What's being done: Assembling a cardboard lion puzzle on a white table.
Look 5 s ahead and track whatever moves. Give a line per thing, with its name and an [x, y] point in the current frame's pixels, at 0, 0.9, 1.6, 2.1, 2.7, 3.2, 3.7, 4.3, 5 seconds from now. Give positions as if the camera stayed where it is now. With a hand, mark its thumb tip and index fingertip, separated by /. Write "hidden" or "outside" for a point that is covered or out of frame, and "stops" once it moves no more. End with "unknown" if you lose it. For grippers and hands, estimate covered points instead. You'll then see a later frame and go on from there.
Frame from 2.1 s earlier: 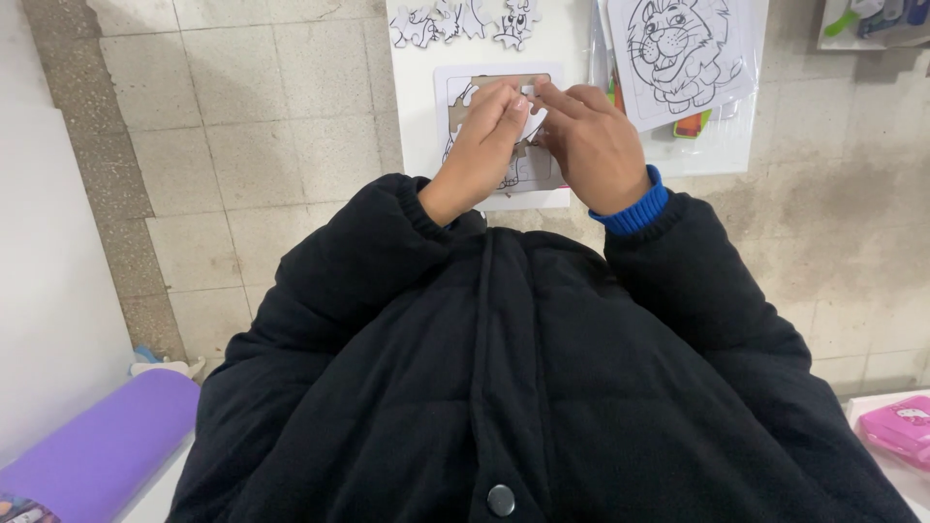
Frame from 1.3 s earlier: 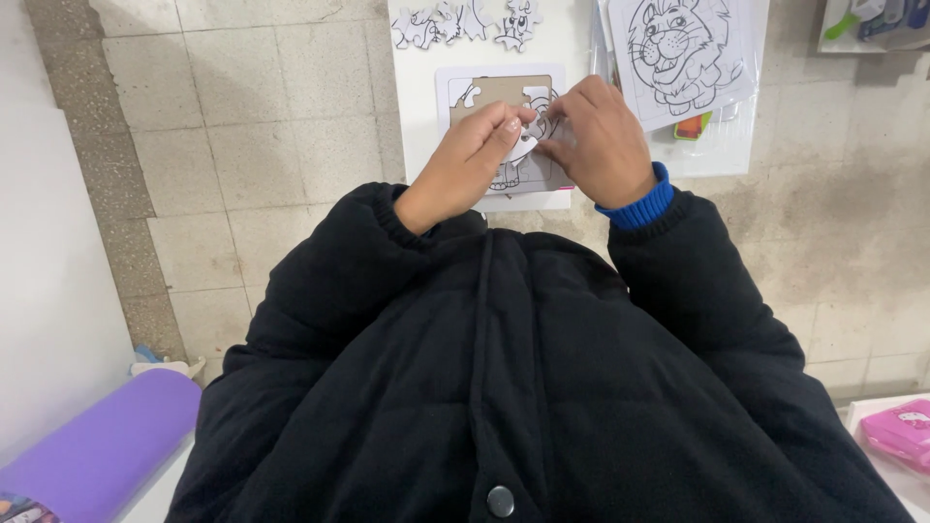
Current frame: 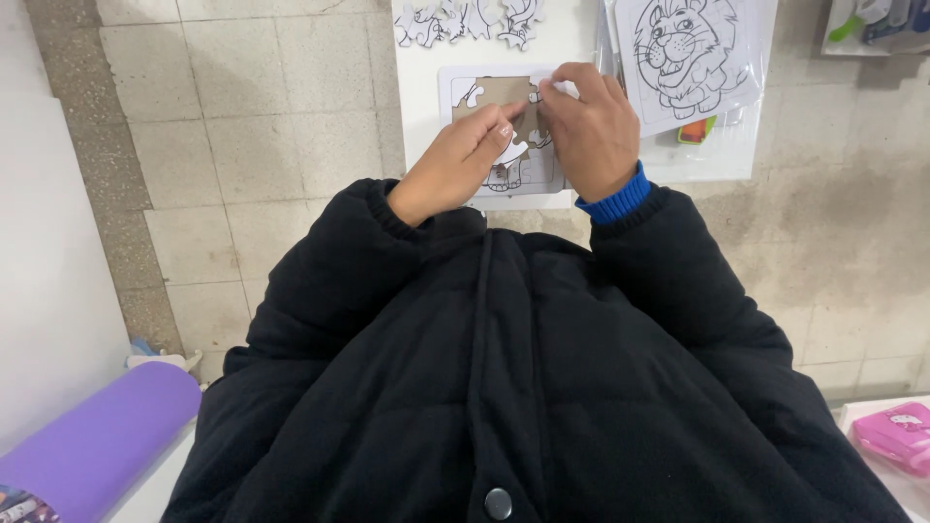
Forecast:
white jigsaw piece with long curved lines: hidden hidden hidden hidden hidden hidden hidden [520, 26] [511, 73]
left hand: [507, 127]/[502, 142] [529, 206]/[536, 171] [520, 190]/[530, 174] [515, 190]/[525, 175] [516, 187]/[531, 169] [511, 192]/[529, 173] [511, 191]/[532, 171] [494, 171]/[503, 143] [438, 81]/[443, 46]
right hand: [550, 107]/[541, 87] [553, 117]/[550, 99] [546, 118]/[542, 98] [545, 120]/[539, 98] [543, 127]/[549, 91] [541, 124]/[559, 97] [526, 7]/[529, 5] [519, 46]/outside [507, 113]/[506, 32]

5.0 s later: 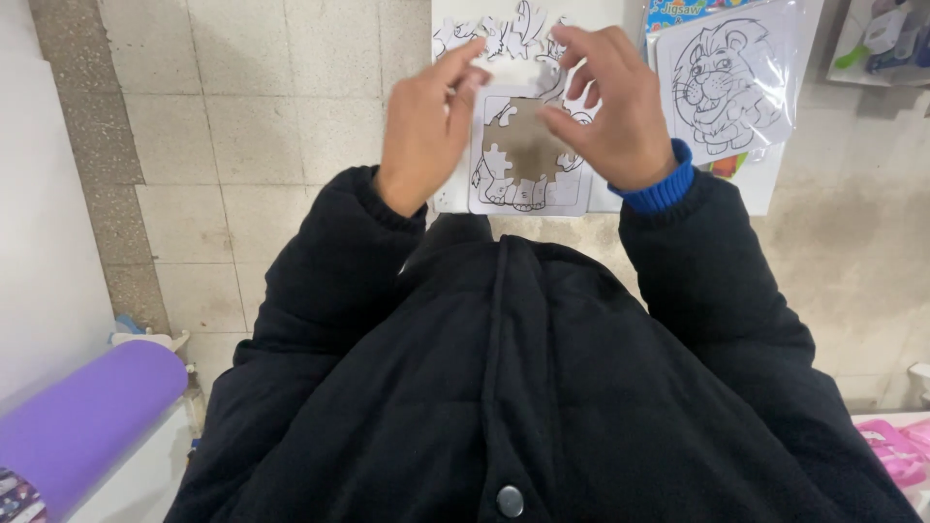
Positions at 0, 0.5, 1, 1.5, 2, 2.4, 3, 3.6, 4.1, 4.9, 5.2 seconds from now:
white jigsaw piece with small black markings: [465, 36] [468, 50] [493, 66] [571, 121] [585, 126] [581, 123] [588, 120] [587, 121] [591, 126] [592, 122] [633, 91]
white jigsaw piece with long curved lines: [551, 77] [573, 54] hidden hidden hidden hidden hidden hidden hidden hidden hidden
left hand: [473, 78]/[480, 43] [470, 68]/[456, 33] [480, 71]/[470, 51] [557, 131]/[552, 113] [559, 128]/[559, 112] [553, 130]/[562, 104] [563, 208]/[578, 170] [556, 204]/[578, 171] [556, 200]/[575, 174] [551, 197]/[570, 174] [550, 191]/[571, 167]
right hand: [541, 117]/[552, 35] [555, 79]/[565, 19] [540, 90]/[541, 42] [582, 114]/[582, 78] [613, 95]/[591, 92] [593, 118]/[587, 96] [587, 103]/[575, 86] [579, 113]/[572, 93] [593, 126]/[578, 115] [585, 156]/[573, 116] [593, 177]/[578, 135]

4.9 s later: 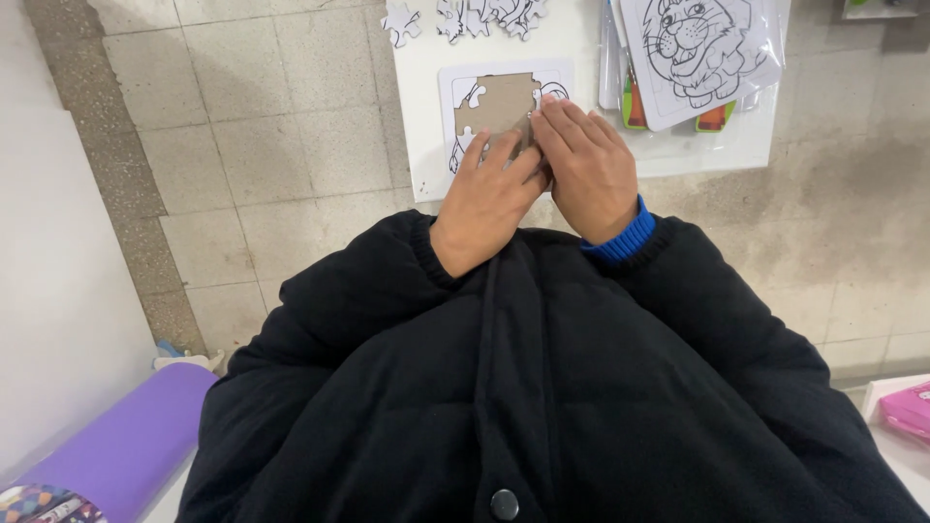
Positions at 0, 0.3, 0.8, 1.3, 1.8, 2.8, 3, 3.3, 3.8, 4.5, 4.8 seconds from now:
white jigsaw piece with small black markings: [535, 116] [567, 81] stops
white jigsaw piece with long curved lines: hidden hidden hidden hidden hidden [550, 53] [558, 47] [577, 31] [589, 116] [544, 118] [542, 115]
left hand: [527, 192]/[544, 168] [525, 187]/[544, 160] [515, 157]/[535, 115] [516, 187]/[523, 154] [510, 192]/[519, 161] [510, 213]/[525, 179] [508, 214]/[521, 184] [507, 217]/[519, 189] [506, 208]/[517, 176] [518, 174]/[525, 144] [520, 167]/[525, 136]
right hand: [556, 148]/[538, 110] [566, 168]/[544, 128] [564, 181]/[550, 144] [567, 180]/[558, 143] [564, 170]/[557, 137] [540, 68]/[553, 29] [543, 67]/[561, 31] [560, 51]/[567, 8] [589, 128]/[595, 80] [552, 116]/[553, 97] [548, 113]/[561, 104]

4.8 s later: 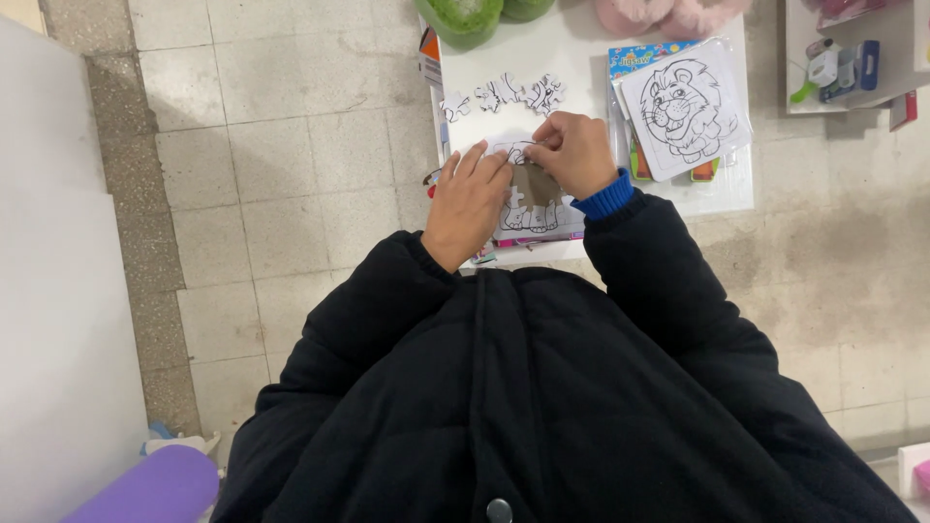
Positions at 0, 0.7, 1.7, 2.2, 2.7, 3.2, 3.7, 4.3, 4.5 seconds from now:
white jigsaw piece with long curved lines: [522, 153] [524, 150] [546, 158] [545, 161] [546, 161] [541, 155] stops
left hand: [505, 195]/[507, 168] [502, 194]/[506, 170] [506, 196]/[509, 172] [505, 196]/[509, 174] [505, 195]/[510, 172] [506, 195]/[510, 172] [506, 195]/[510, 172] [509, 187]/[515, 160] [517, 193]/[528, 158]
right hand: [527, 151]/[538, 144] [543, 143]/[540, 134] [571, 147]/[569, 134] [549, 172]/[550, 148] [547, 171]/[546, 147] [540, 171]/[545, 151] [542, 165]/[553, 147] [561, 179]/[555, 156] [557, 183]/[550, 160]

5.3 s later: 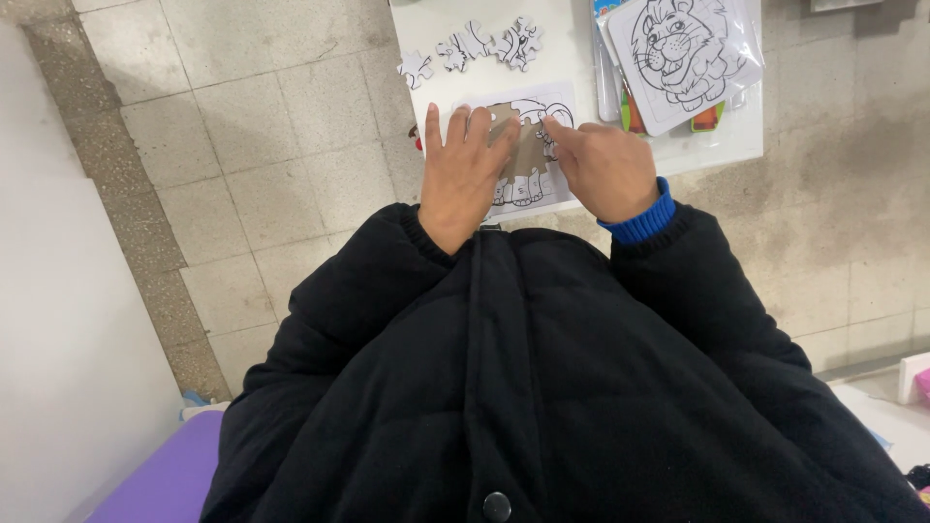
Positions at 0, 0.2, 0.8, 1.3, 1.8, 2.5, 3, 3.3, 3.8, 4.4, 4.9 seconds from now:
white jigsaw piece with long curved lines: [529, 110] [529, 110] [529, 114] hidden hidden [481, 72] stops
white jigsaw piece with short arcs: hidden hidden hidden hidden [519, 49] [522, 47] [537, 61] [534, 110] stops
left hand: [502, 154]/[514, 114] [492, 154]/[513, 114] [489, 152]/[496, 119] stops
right hand: [558, 148]/[546, 123] [554, 144]/[548, 116] [528, 131]/[517, 74] [525, 130]/[511, 86] [529, 115]/[513, 97] [515, 60]/[533, 29] [547, 53]/[550, 46] [533, 99]/[526, 91] [544, 132]/[541, 107] [531, 135]/[527, 106] [554, 114]/[551, 87]

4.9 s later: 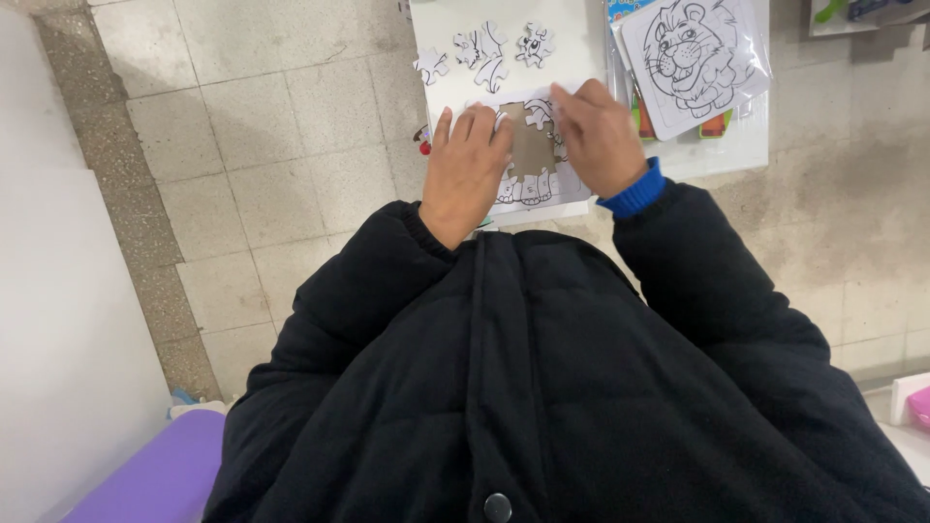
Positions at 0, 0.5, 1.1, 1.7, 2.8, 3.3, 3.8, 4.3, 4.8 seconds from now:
white jigsaw piece with short arcs: [539, 113] [533, 103] [535, 90] [540, 72] [542, 87] [541, 101] [548, 120] hidden hidden
left hand: [507, 159]/[506, 119] [517, 158]/[524, 107] [529, 150]/[539, 94] [549, 144]/[545, 84] [551, 147]/[548, 96] [557, 151]/[536, 97] [543, 144]/[531, 106] [533, 123]/[533, 117] [536, 122]/[531, 116]
right hand: [561, 112]/[559, 85] [570, 153]/[550, 120] [570, 136]/[551, 96] [594, 119]/[575, 73] [586, 123]/[568, 90] [585, 136]/[567, 106] [583, 150]/[568, 124] stops

